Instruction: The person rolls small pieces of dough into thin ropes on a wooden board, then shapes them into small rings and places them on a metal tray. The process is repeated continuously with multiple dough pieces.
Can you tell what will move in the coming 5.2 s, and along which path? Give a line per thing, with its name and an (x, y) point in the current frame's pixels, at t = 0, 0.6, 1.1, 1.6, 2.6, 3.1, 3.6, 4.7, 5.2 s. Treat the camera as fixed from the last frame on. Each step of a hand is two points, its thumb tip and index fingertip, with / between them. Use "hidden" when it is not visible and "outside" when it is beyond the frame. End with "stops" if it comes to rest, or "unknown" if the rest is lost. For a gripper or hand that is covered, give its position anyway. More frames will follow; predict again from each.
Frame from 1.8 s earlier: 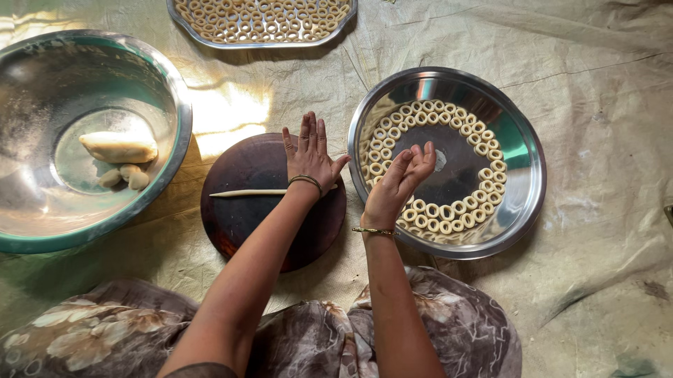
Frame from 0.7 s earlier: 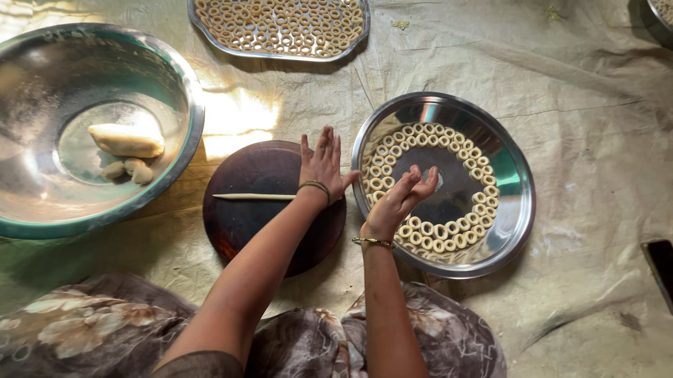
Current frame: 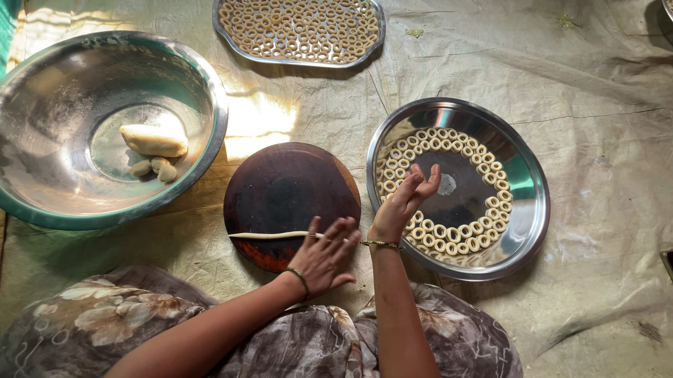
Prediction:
thin dough rope: (292, 234) (291, 188) (293, 227) (296, 213) (292, 221) (297, 183) (304, 233) (303, 227) (305, 219)
left hand: (357, 278)/(355, 229) (352, 163)/(337, 121) (353, 253)/(344, 205) (360, 212)/(344, 172) (325, 244)/(307, 202) (334, 164)/(313, 131) (330, 269)/(314, 220) (312, 244)/(304, 199) (296, 217)/(287, 180)
right hand: (423, 177)/(438, 165) (418, 175)/(433, 163) (417, 177)/(433, 165) (416, 177)/(430, 165) (411, 180)/(427, 168) (403, 179)/(419, 167) (404, 181)/(419, 168) (388, 181)/(405, 168) (389, 182)/(403, 170)

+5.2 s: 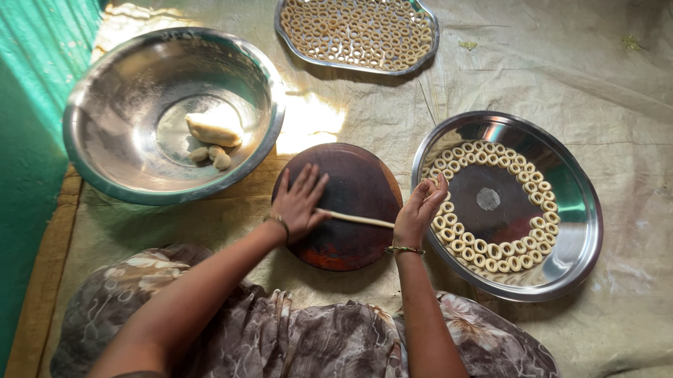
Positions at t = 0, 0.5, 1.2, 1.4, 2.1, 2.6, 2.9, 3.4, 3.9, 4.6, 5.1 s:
thin dough rope: (336, 215) (335, 187) (337, 234) (337, 217) (334, 212) (331, 219) (336, 186) (338, 220) (341, 219) (342, 199) (332, 206)
left hand: (329, 212)/(323, 176) (326, 162)/(315, 128) (324, 253)/(320, 211) (328, 219)/(319, 183) (328, 213)/(323, 173) (371, 223)/(360, 180) (374, 163)/(362, 124) (375, 235)/(366, 188) (404, 237)/(390, 194) (274, 201)/(266, 179) (280, 198)/(276, 196)
right hand: (425, 183)/(439, 173) (427, 182)/(436, 171) (417, 184)/(427, 175) (416, 183)/(427, 173) (416, 178)/(423, 167) (421, 177)/(428, 167) (427, 173)/(433, 163) (434, 177)/(440, 167) (562, 193)/(569, 174) (406, 174)/(408, 169) (345, 215)/(353, 204)

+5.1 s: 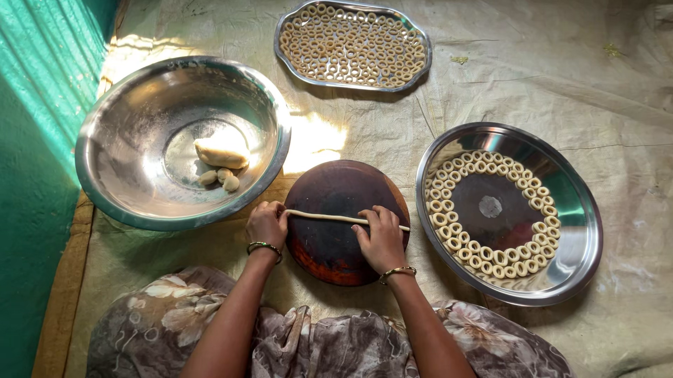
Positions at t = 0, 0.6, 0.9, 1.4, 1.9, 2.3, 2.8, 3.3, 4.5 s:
thin dough rope: (342, 218) (345, 218) (346, 219) (345, 219) (347, 220) (348, 221) (346, 234) (347, 218) (333, 240)
left hand: (287, 212)/(283, 211) (304, 206)/(307, 198) (304, 206)/(303, 202) (290, 207)/(289, 203) (288, 218)/(294, 211) (307, 196)/(289, 175) (324, 224)/(313, 188) (324, 195)/(313, 164) (288, 235)/(287, 231)
right hand: (354, 227)/(362, 215) (352, 228)/(360, 215) (352, 228)/(360, 216) (353, 228)/(361, 216) (353, 230)/(361, 217) (357, 225)/(370, 205) (359, 223)/(372, 204) (360, 220)/(372, 203) (374, 245)/(375, 240)

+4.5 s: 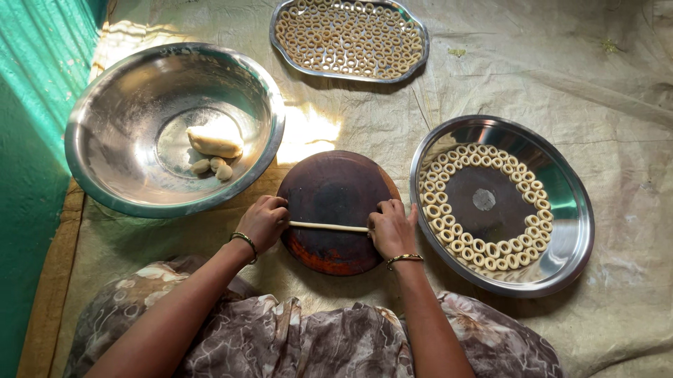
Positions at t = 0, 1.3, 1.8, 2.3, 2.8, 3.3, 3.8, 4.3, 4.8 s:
thin dough rope: (330, 227) (348, 187) (335, 217) (342, 207) (348, 227) (352, 205) (354, 223) (352, 212) (357, 222)
left hand: (286, 223)/(284, 218) (337, 172)/(321, 141) (354, 262)/(333, 215) (368, 234)/(348, 193) (366, 277)/(344, 231) (374, 220)/(354, 183) (390, 269)/(374, 223) (413, 247)/(394, 207) (417, 277)/(398, 231)
right hand: (371, 233)/(372, 228) (385, 194)/(392, 189) (387, 194)/(394, 189) (449, 182)/(453, 178) (440, 183)/(446, 178) (436, 182)/(442, 179) (432, 184)/(439, 180) stops

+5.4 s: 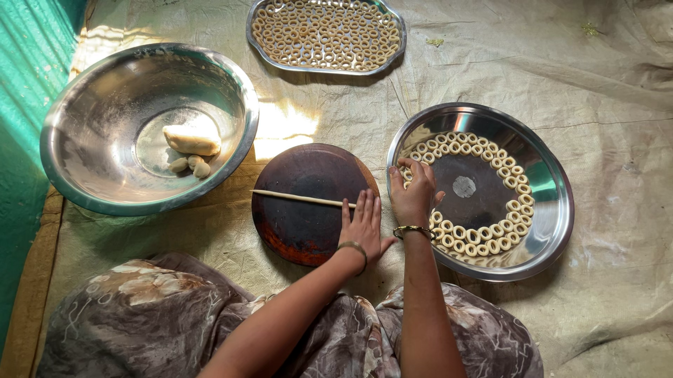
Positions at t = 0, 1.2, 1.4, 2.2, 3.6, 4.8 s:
thin dough rope: (316, 200) (313, 221) (308, 224) (308, 224) (313, 210) (310, 215)
left hand: (395, 237)/(377, 197) (361, 274)/(343, 227) (350, 285)/(334, 238) (305, 300)/(283, 264) (251, 205)/(254, 213) (248, 208)/(255, 202)
right hand: (391, 169)/(398, 165) (374, 187)/(381, 182) (372, 197)/(378, 191) (335, 291)/(342, 279) (300, 307)/(312, 312) (302, 305)/(314, 316)

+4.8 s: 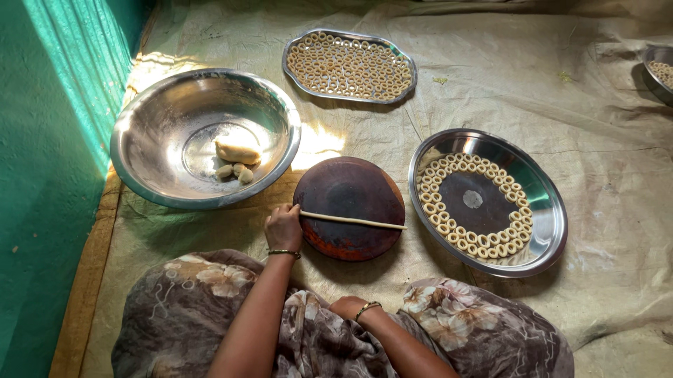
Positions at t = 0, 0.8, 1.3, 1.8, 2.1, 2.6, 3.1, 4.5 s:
thin dough rope: (349, 219) (354, 219) (352, 209) (360, 214) (363, 205) (365, 197) (355, 217) (356, 211)
left hand: (294, 210)/(299, 206) (299, 226)/(302, 203) (326, 204)/(305, 178) (342, 208)/(326, 180) (350, 189)/(341, 164) (351, 173)/(341, 151) (329, 219)/(303, 189) (306, 197)/(310, 194)
right hand: (330, 309)/(341, 319) (331, 300)/(342, 312) (340, 305)/(323, 306) (332, 305)/(327, 305) (331, 302)/(331, 306) (331, 300)/(330, 304) (352, 279)/(353, 276) (404, 220)/(406, 211)

